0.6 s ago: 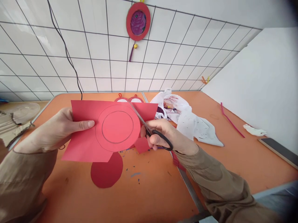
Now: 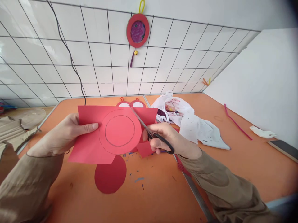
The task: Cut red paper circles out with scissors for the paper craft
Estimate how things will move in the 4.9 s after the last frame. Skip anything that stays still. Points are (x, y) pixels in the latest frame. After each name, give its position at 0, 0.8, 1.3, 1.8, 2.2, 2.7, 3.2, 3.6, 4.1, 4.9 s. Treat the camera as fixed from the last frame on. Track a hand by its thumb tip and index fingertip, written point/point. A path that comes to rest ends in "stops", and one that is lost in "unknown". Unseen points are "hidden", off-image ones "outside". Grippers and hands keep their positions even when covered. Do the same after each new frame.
red paper sheet with drawn circles: (108, 133) (106, 131) (105, 131) (105, 131) (104, 131) (103, 131) (102, 131) (100, 131) (99, 133) (96, 135)
left hand: (101, 124)/(105, 119) (99, 120)/(102, 115) (99, 120)/(101, 110) (99, 121)/(101, 114) (99, 121)/(101, 114) (99, 121)/(101, 117) (98, 122)/(101, 117) (98, 123)/(101, 117) (96, 123)/(99, 117) (92, 125)/(95, 119)
right hand: (149, 144)/(149, 143) (145, 145)/(148, 143) (146, 145)/(147, 143) (145, 146)/(148, 143) (145, 145)/(148, 144) (146, 145)/(148, 144) (146, 145)/(148, 145) (145, 146)/(148, 145) (145, 147)/(149, 146) (146, 149)/(150, 149)

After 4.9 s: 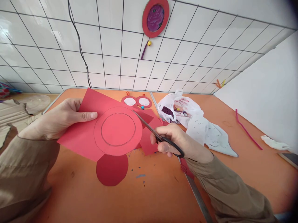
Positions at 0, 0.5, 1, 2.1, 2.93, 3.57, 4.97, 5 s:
red paper sheet with drawn circles: (101, 126) (101, 125) (106, 119) (124, 152) (121, 150) (132, 157) (150, 125) (151, 123)
black-handled scissors: (156, 134) (156, 132) (163, 128) (162, 135) (171, 138) hidden (196, 112) (198, 110)
red paper offcut: (150, 137) (150, 137) (150, 137) (172, 172) (185, 173) (198, 170) stops
left hand: (99, 116)/(101, 110) (99, 115)/(100, 108) (102, 112)/(105, 109) (123, 141)/(130, 132) (123, 140)/(128, 133) (130, 143)/(133, 133) (115, 124)/(133, 124) (120, 127)/(137, 124)
right hand: (155, 147)/(157, 147) (153, 146)/(156, 144) (170, 143)/(155, 137) (158, 146)/(165, 148) (170, 141)/(176, 146) unknown

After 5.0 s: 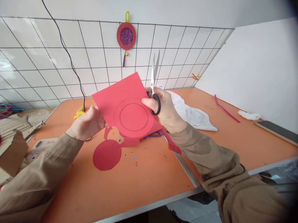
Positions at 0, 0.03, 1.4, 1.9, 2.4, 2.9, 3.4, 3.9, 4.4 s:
red paper sheet with drawn circles: (125, 105) (125, 104) (97, 91) (103, 93) (111, 99) (111, 99) (108, 96) (103, 92) (95, 92)
black-handled scissors: (153, 90) (154, 88) (130, 112) (130, 112) (140, 113) (142, 111) (139, 108) (138, 105) (136, 107)
left hand: (98, 104)/(114, 108) (102, 107)/(117, 108) (104, 103)/(104, 97) (104, 102)/(106, 97) (110, 106)/(114, 101) (109, 106)/(113, 102) (107, 104)/(111, 99) (102, 101)/(105, 96) (99, 101)/(100, 98)
right hand: (142, 100)/(142, 97) (142, 99)/(142, 96) (129, 112)/(122, 119) (133, 112)/(125, 122) (134, 111)/(132, 125) (137, 109)/(130, 124) (138, 106)/(130, 122) (143, 103)/(129, 113) (135, 109)/(129, 117)

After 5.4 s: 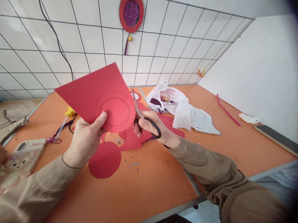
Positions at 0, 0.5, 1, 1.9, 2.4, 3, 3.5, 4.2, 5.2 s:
red paper sheet with drawn circles: (101, 98) (102, 100) (100, 99) (100, 99) (99, 97) (99, 98) (100, 99) (100, 99) (105, 106)
left hand: (108, 111)/(108, 107) (111, 113)/(110, 112) (110, 113)/(108, 112) (108, 112)/(108, 110) (107, 111)/(107, 111) (106, 111)/(107, 104) (107, 111)/(108, 109) (107, 112)/(106, 104) (101, 108)/(103, 104)

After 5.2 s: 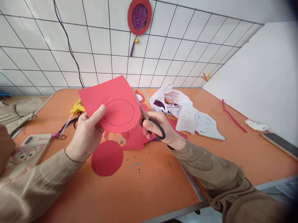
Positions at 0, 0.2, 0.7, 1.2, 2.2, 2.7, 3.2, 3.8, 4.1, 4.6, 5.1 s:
red paper sheet with drawn circles: (112, 104) (110, 102) (109, 101) (107, 100) stops
left hand: (108, 106)/(109, 102) (104, 103)/(108, 100) (104, 102)/(105, 95) (105, 103)/(107, 97) (107, 104)/(107, 97) (108, 106)/(103, 109) (108, 105)/(103, 109) (107, 105)/(104, 106) (107, 104)/(105, 100) stops

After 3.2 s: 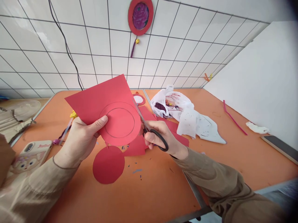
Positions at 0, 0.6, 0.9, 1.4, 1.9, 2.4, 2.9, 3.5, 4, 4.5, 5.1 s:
left hand: (109, 115)/(104, 119) (108, 114)/(105, 116) (108, 114)/(106, 109) (108, 114)/(106, 108) (107, 114)/(105, 107) (105, 114)/(104, 107) (105, 113)/(103, 106) (105, 112)/(104, 105) (106, 111)/(107, 109) (106, 113)/(105, 107) (105, 111)/(104, 104)
right hand: (144, 136)/(143, 138) (143, 136)/(143, 138) (142, 136)/(143, 138) (141, 136)/(143, 138) (140, 136)/(144, 139) (139, 136)/(144, 139) (139, 137)/(144, 139) stops

